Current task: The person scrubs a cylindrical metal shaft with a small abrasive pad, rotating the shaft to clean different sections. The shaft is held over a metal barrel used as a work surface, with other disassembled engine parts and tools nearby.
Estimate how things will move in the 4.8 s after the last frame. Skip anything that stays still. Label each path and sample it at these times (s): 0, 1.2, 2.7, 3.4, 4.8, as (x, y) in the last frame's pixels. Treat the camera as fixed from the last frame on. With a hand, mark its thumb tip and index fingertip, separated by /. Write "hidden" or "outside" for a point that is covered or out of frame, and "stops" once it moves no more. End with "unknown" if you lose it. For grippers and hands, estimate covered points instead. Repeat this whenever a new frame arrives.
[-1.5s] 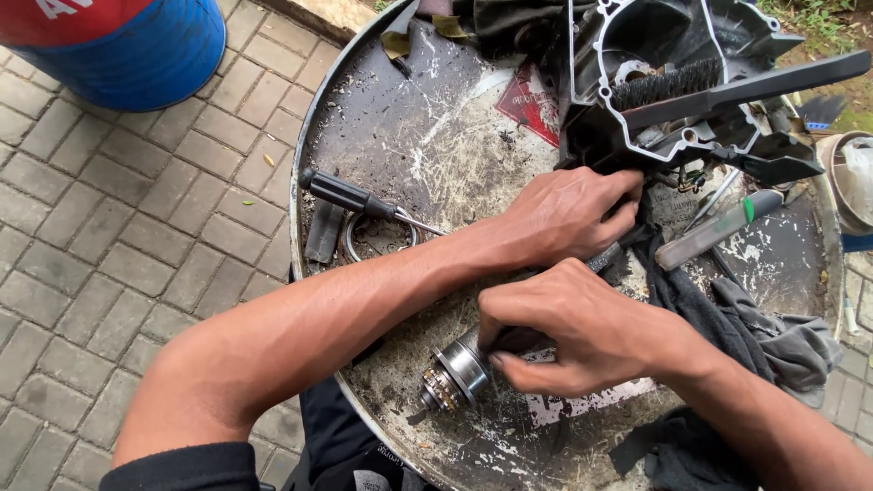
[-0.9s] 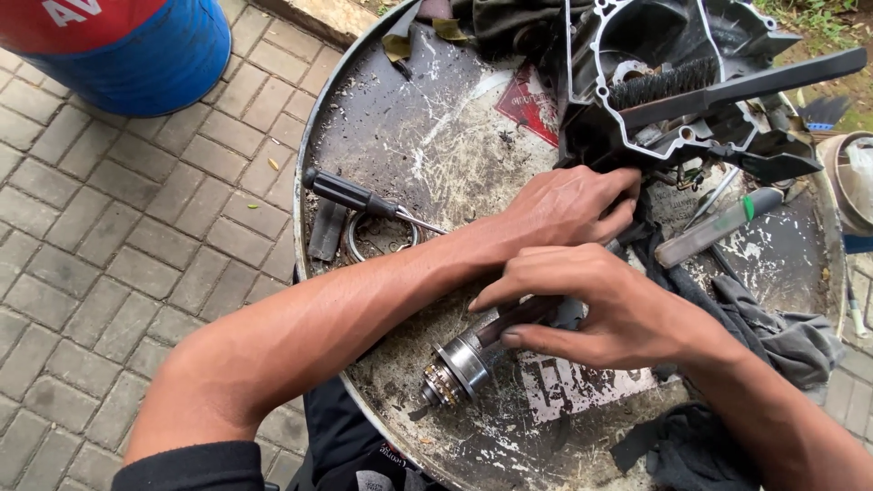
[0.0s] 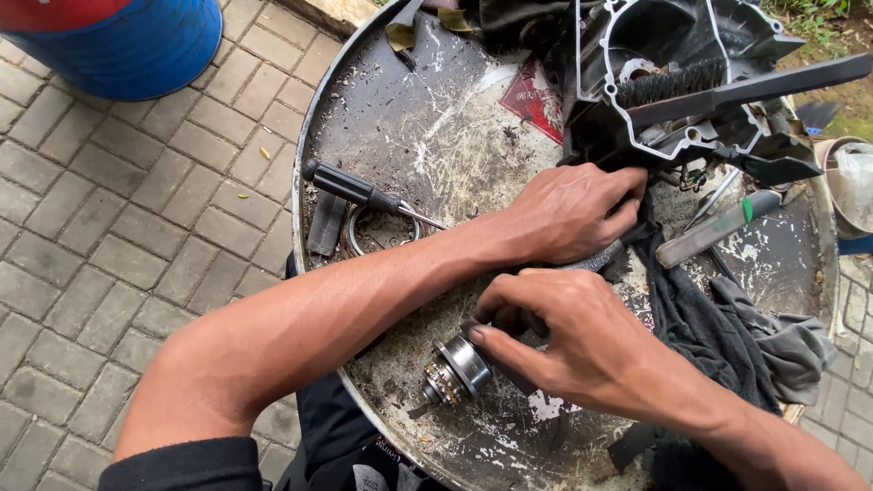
small abrasive pad: (498, 355) (502, 362) (508, 350) (504, 362) (505, 373)
left hand: (635, 205)/(625, 203) (640, 206)/(628, 202) (647, 265)/(606, 255) (631, 265)/(612, 266) (634, 265)/(604, 255)
right hand: (474, 334)/(479, 322) (480, 351)/(488, 329) (494, 333)/(472, 306) (481, 352)/(473, 331) (486, 361)/(498, 351)

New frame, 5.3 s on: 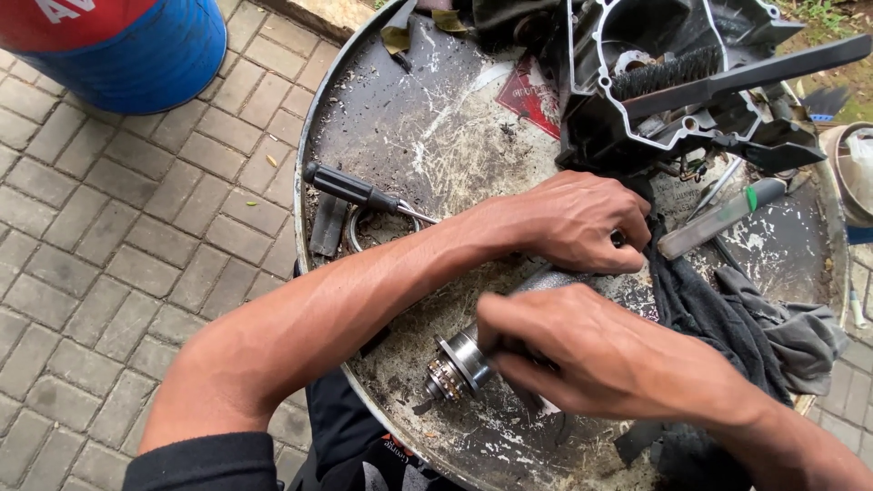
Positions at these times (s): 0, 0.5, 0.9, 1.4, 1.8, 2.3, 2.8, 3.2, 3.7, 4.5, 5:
small abrasive pad: (516, 381) (511, 361) (509, 360) (487, 323) (488, 328) (503, 345) (506, 355) (558, 294) (524, 308) (526, 323) (531, 343)
left hand: (630, 258)/(611, 258) (635, 258)/(611, 254) (633, 258)/(609, 252) (638, 259)/(608, 254) (634, 259)/(608, 255) (638, 258)/(607, 256) (634, 259)/(611, 261) (623, 238)/(602, 240) (615, 235)/(617, 258) (640, 250)/(632, 254) (639, 249)/(612, 252)
right hand: (493, 366)/(520, 354) (486, 354)/(476, 330) (480, 349)/(472, 327) (467, 327)/(459, 309) (468, 333)/(464, 319) (484, 359)/(481, 338) (479, 350)/(506, 343) (566, 312)/(534, 281) (540, 323)/(508, 309) (507, 411)/(491, 355) (517, 364)/(512, 324)

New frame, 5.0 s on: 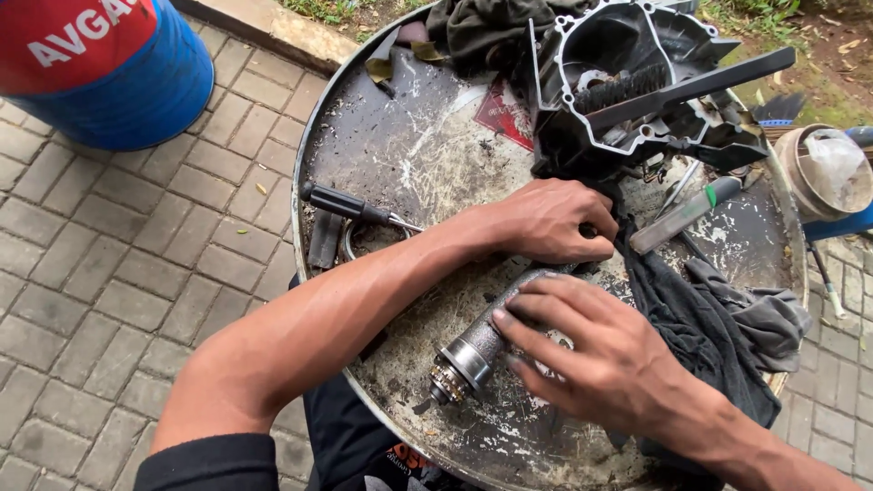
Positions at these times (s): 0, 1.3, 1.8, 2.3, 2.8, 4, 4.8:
small abrasive pad: (518, 337) (498, 346) (499, 344) (500, 342) (513, 331) (518, 309) (496, 318)
left hand: (611, 245)/(588, 251) (611, 250)/(593, 254) (614, 249)/(610, 250) (612, 245)/(582, 250) (614, 247)/(582, 253) (616, 237)/(577, 242) (623, 238)/(581, 246)
right hand: (507, 358)/(499, 320) (506, 369)/(480, 359) (533, 319)/(514, 308) (509, 360)/(495, 346) (537, 342)/(515, 332) (519, 327)/(510, 329) (513, 355)/(510, 348)

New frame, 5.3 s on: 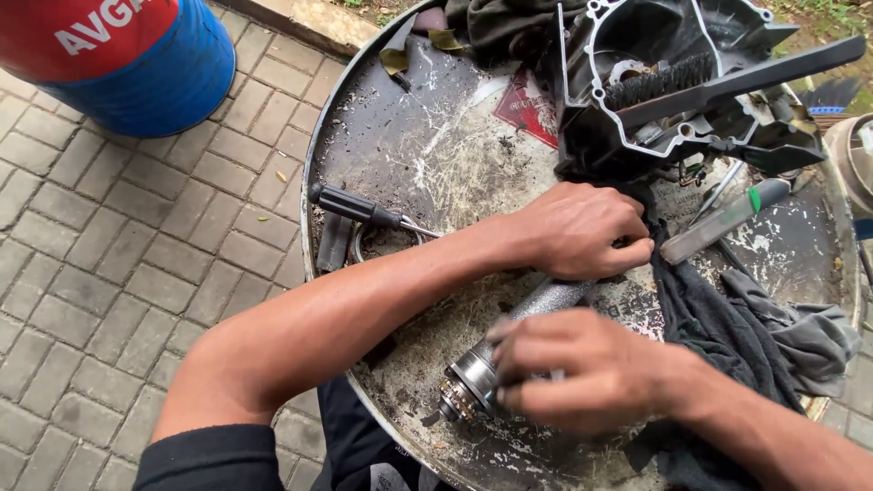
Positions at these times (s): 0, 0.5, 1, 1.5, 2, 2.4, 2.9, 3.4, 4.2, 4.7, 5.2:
cylindrical metal shaft with geared end: (529, 319) (530, 322) (528, 321) (527, 316) (523, 324) (526, 332) (530, 340) (528, 336) (523, 334) (526, 322) (520, 325)
small abrasive pad: (502, 345) (497, 349) (515, 340) (553, 314) (570, 314) (558, 324) (536, 341) (576, 344) (510, 321) (507, 394) (549, 338)
left hand: (653, 246)/(604, 249) (651, 247)/(609, 249) (662, 244)/(605, 251) (669, 242)/(603, 245) (681, 247)/(633, 259) (679, 246)/(623, 253) (658, 242)/(605, 252) (651, 276)/(656, 258) (631, 260)/(599, 256) (633, 256)/(592, 256) (632, 247)/(591, 258)
right hand: (516, 400)/(513, 398) (490, 428)/(502, 426) (520, 399)/(498, 384) (554, 347)/(543, 328) (574, 338)/(556, 319) (571, 341)/(549, 339) (564, 366)/(549, 363) (609, 351)/(560, 354) (540, 330)/(492, 335) (525, 424)/(501, 416) (560, 358)/(544, 349)

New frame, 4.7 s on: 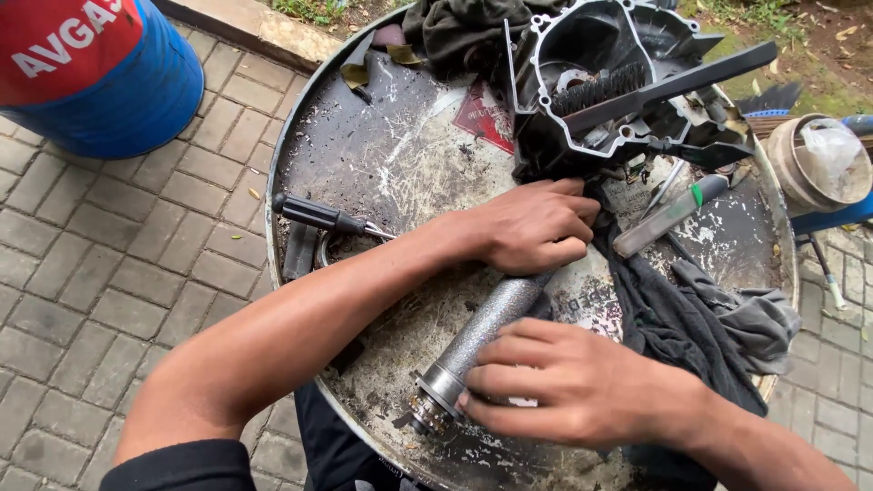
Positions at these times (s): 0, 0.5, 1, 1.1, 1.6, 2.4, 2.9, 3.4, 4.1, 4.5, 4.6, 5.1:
small abrasive pad: (471, 386) (509, 329) (507, 315) (483, 369) (487, 365) (506, 322) (476, 387) (508, 319) (487, 351) (519, 301) (488, 350) (499, 342)
right hand: (488, 413)/(467, 407) (520, 348)/(505, 340) (521, 333)/(512, 323) (505, 394)/(488, 386) (498, 383)/(483, 374) (517, 332)/(509, 326) (483, 409)/(477, 403) (512, 333)/(505, 327) (489, 368)/(488, 360) (516, 350)/(507, 338) (488, 386)/(479, 377) (503, 362)/(501, 350)

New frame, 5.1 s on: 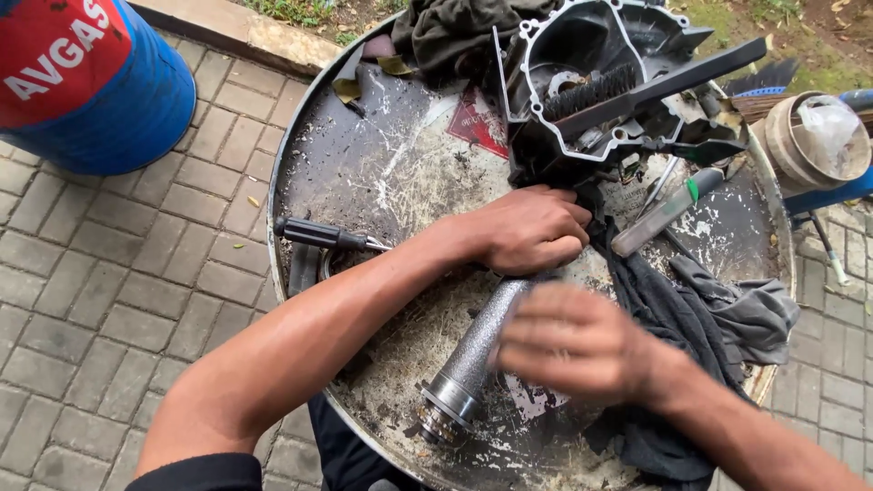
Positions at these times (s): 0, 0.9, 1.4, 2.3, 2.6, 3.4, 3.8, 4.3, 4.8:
small abrasive pad: (501, 349) (480, 389) (496, 348) (519, 326) (517, 333) (508, 338) (504, 325) (506, 326) (492, 375)
right hand: (506, 368)/(502, 357) (489, 405)/(481, 400) (506, 360)/(500, 347) (510, 356)/(518, 353) (514, 351)/(517, 347) (501, 362)/(503, 358) (502, 349)/(504, 344) (515, 341)/(513, 338) (500, 397)/(498, 393)

